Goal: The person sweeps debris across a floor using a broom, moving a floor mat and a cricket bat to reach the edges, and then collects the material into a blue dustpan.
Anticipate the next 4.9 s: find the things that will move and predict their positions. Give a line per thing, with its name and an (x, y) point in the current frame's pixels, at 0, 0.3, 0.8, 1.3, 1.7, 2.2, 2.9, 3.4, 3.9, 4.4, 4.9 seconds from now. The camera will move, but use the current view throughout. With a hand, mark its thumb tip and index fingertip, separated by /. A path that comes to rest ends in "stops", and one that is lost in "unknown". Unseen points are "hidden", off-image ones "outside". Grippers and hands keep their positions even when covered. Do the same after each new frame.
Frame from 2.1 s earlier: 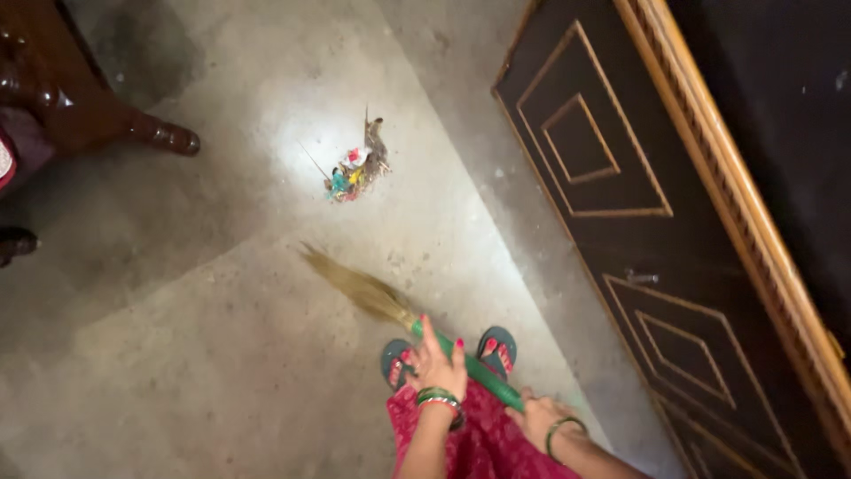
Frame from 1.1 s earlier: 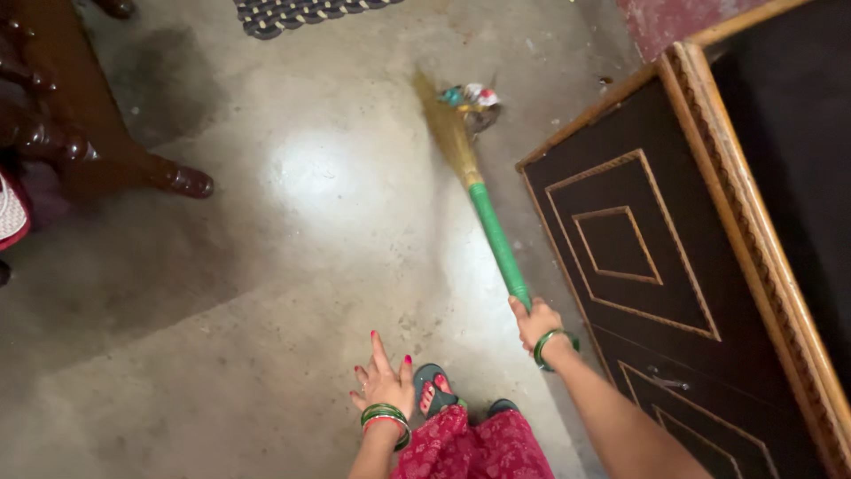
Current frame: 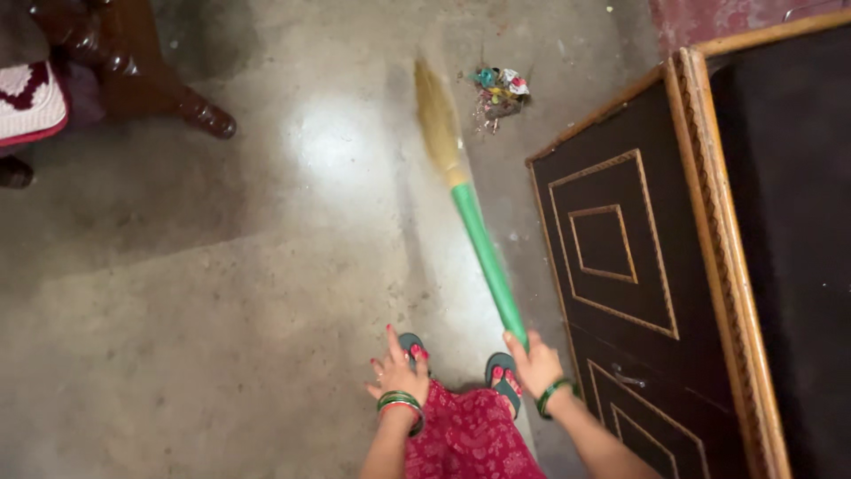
grass broom with green handle: (460, 189) (369, 325) (419, 247) (411, 306) (427, 326) (459, 361) (494, 379) (465, 377) (438, 319) (459, 437) (442, 344)
small white paper scrap: hidden hidden hidden (353, 222) (341, 221) (366, 270) (398, 177) (420, 113) stops
left hand: (423, 355)/(385, 327) (430, 368)/(394, 353) (393, 370)/(355, 350) (429, 337)/(395, 337) (398, 287)/(402, 292) (405, 292)/(355, 284) (362, 205)/(368, 203) (433, 174)/(420, 139) (433, 285)/(405, 251) (458, 406)/(415, 385) (459, 469)/(421, 452)
right hand: (505, 336)/(520, 345) (470, 414)/(488, 406) (491, 375)/(507, 377) (535, 429)/(554, 422) (537, 432)/(551, 411) (475, 390)/(486, 366) (497, 408)/(512, 395) (476, 412)/(486, 396) (507, 421)/(516, 413) (566, 475)/(577, 449) (539, 403)/(547, 368)

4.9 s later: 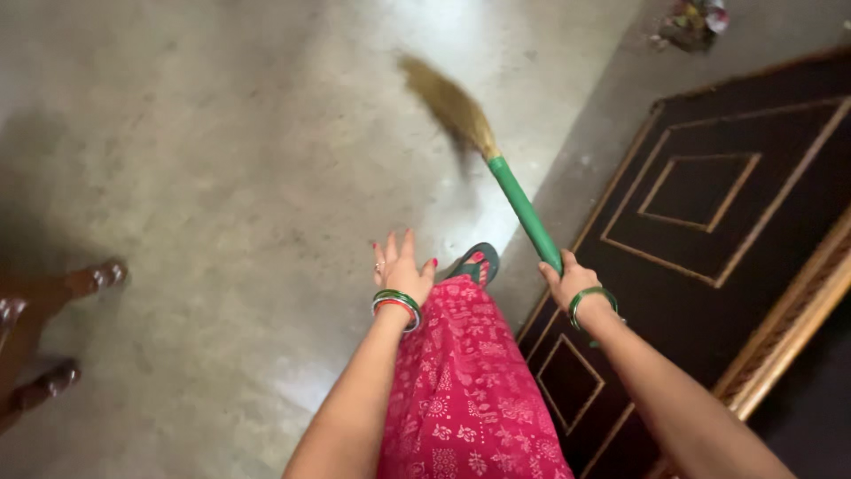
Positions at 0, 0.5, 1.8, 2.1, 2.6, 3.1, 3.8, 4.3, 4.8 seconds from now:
grass broom with green handle: (495, 161) (363, 342) (403, 45) (273, 166) (225, 46) (164, 57) outside outside outside
left hand: (433, 265)/(409, 230) (378, 345)/(347, 316) (347, 201)/(299, 167) (300, 177)/(255, 138) (209, 176)/(166, 144) (171, 126)/(117, 94) (190, 9)/outside outside outside
right hand: (540, 265)/(564, 248) (432, 371)/(447, 352) (440, 153)/(458, 148) (350, 232)/(374, 210) (278, 133)/(305, 132) (248, 137)/(277, 118) outside outside outside

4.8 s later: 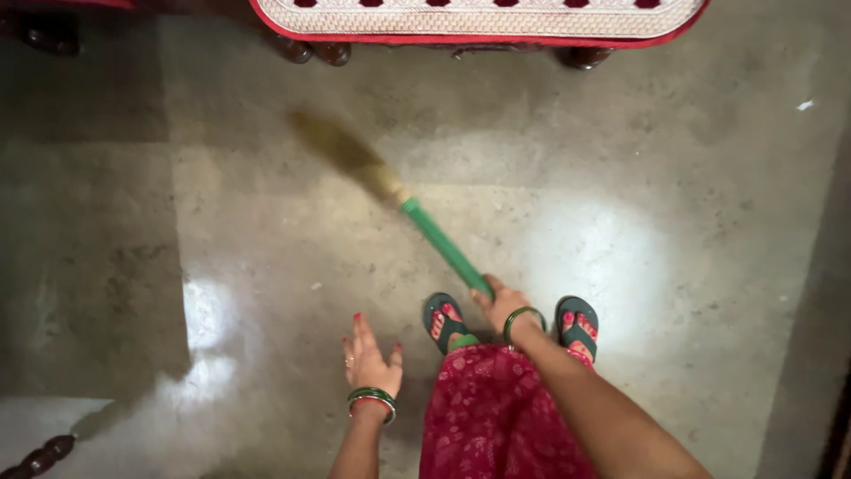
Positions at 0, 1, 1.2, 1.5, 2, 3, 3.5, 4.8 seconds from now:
grass broom with green handle: (408, 204) (356, 226) (424, 161) (475, 153) (450, 199) (709, 234) (803, 146) outside
left hand: (398, 351)/(357, 314) (374, 326)/(335, 293) (378, 323)/(339, 289) (400, 298)/(362, 259) (433, 321)/(402, 277) (641, 274)/(627, 214) (668, 236)/(668, 172) (767, 93)/(753, 30)
right hand: (473, 291)/(485, 273) (430, 295)/(442, 274) (467, 260)/(488, 251) (486, 282)/(509, 276) (502, 296)/(512, 279) (759, 359)/(764, 341) (821, 290)/(823, 276) (841, 28)/(825, 37)

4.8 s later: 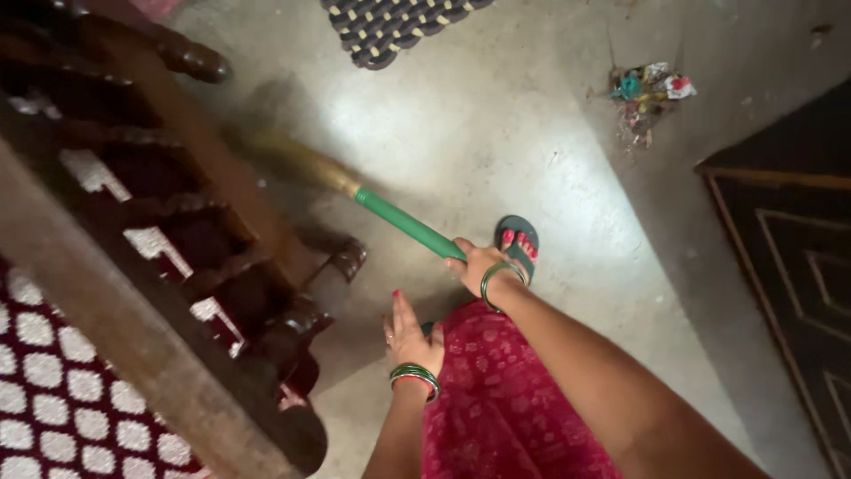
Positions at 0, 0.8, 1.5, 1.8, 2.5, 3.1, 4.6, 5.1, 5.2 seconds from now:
grass broom with green handle: (360, 194) (375, 179) (275, 117) (370, 118) outside outside outside outside outside
left hand: (439, 327)/(397, 290) (400, 206)/(358, 189) (352, 199)/(331, 199) (370, 168)/(333, 170) (252, 48)/(186, 45) (289, 41)/(245, 71) (278, 56)/(234, 82) (303, 75)/(262, 100) (291, 63)/(248, 87)
right hand: (451, 261)/(458, 246) (492, 185)/(485, 164) (367, 174)/(373, 155) (461, 195)/(469, 177) outside outside outside outside outside

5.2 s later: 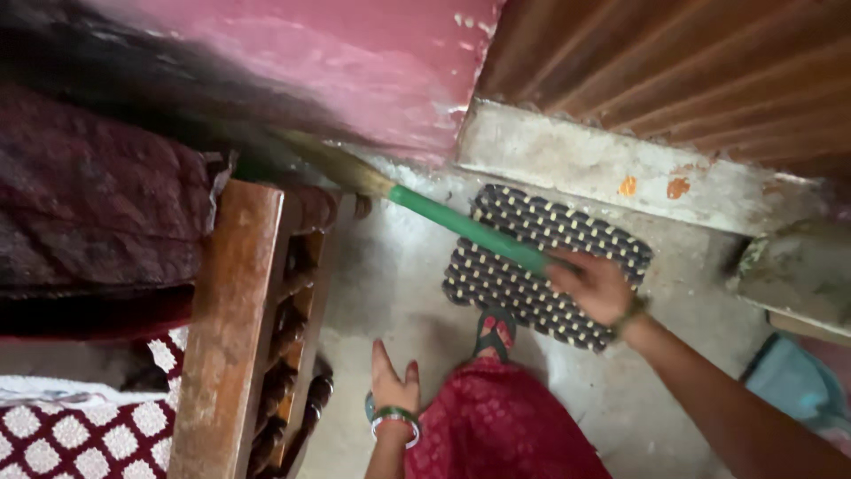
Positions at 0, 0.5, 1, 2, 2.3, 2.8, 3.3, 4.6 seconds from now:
grass broom with green handle: (394, 193) (343, 177) (423, 235) (427, 264) (429, 263) (476, 298) (595, 393) (614, 381)
black and cream woven floor mat: (545, 263) (545, 263) (545, 263) (545, 263) (564, 268) (631, 307) outside outside
left hand: (412, 363)/(375, 340) (417, 298)/(376, 274) (412, 285)/(372, 258) (478, 276)/(463, 247) (478, 271)/(453, 252) (561, 311)/(563, 293) (652, 357)/(665, 333) (533, 339)/(529, 319)
right hand: (554, 271)/(551, 255) (446, 222)/(449, 209) (515, 346)/(521, 343) (455, 350)/(465, 356) (457, 349)/(464, 352) (482, 403)/(491, 402) (548, 477)/outside (553, 447)/(534, 458)

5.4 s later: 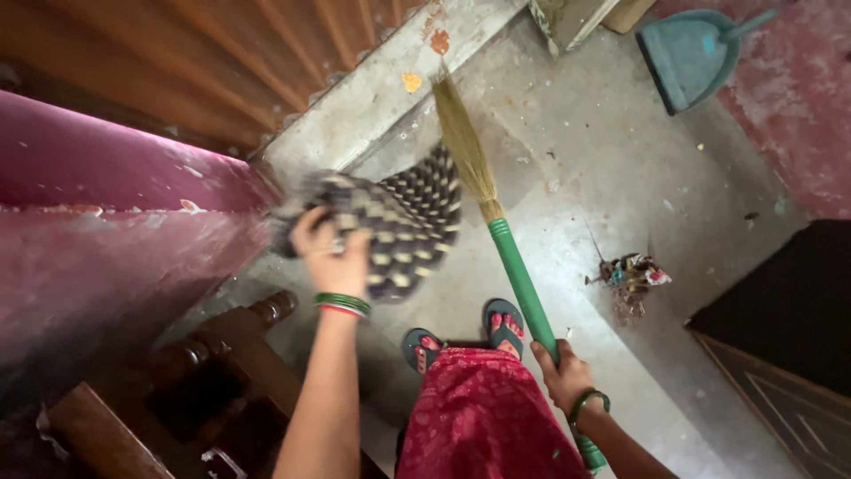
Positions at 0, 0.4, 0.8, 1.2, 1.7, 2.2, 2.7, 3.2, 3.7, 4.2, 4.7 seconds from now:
grass broom with green handle: (496, 222) (364, 247) (451, 172) (414, 198) (486, 110) (517, 59) (454, 223) (503, 246) (430, 317) (537, 250) (551, 323)
black and cream woven floor mat: (392, 224) (344, 290) (362, 312) (364, 290) (376, 285) (390, 265) (385, 291) (394, 408) (394, 415) (391, 445) (411, 450)
left hand: (361, 238)/(346, 223) (333, 304)/(323, 296) (347, 321)/(339, 319) (353, 319)/(343, 303) (361, 311)/(354, 301) (369, 305)/(359, 289) (349, 348)/(329, 339) (351, 426)/(331, 408) (360, 467)/(346, 449) (357, 475)/(346, 456) (378, 459)/(371, 448)
right hand: (534, 348)/(545, 358) (452, 316)/(467, 311) (483, 281)/(499, 294) (461, 289)/(475, 301) (490, 198)/(492, 223) (504, 161)/(498, 189) (529, 314)/(549, 306) (553, 320)/(569, 329) (500, 366)/(514, 354) (561, 350)/(576, 363) (605, 408)/(626, 407)

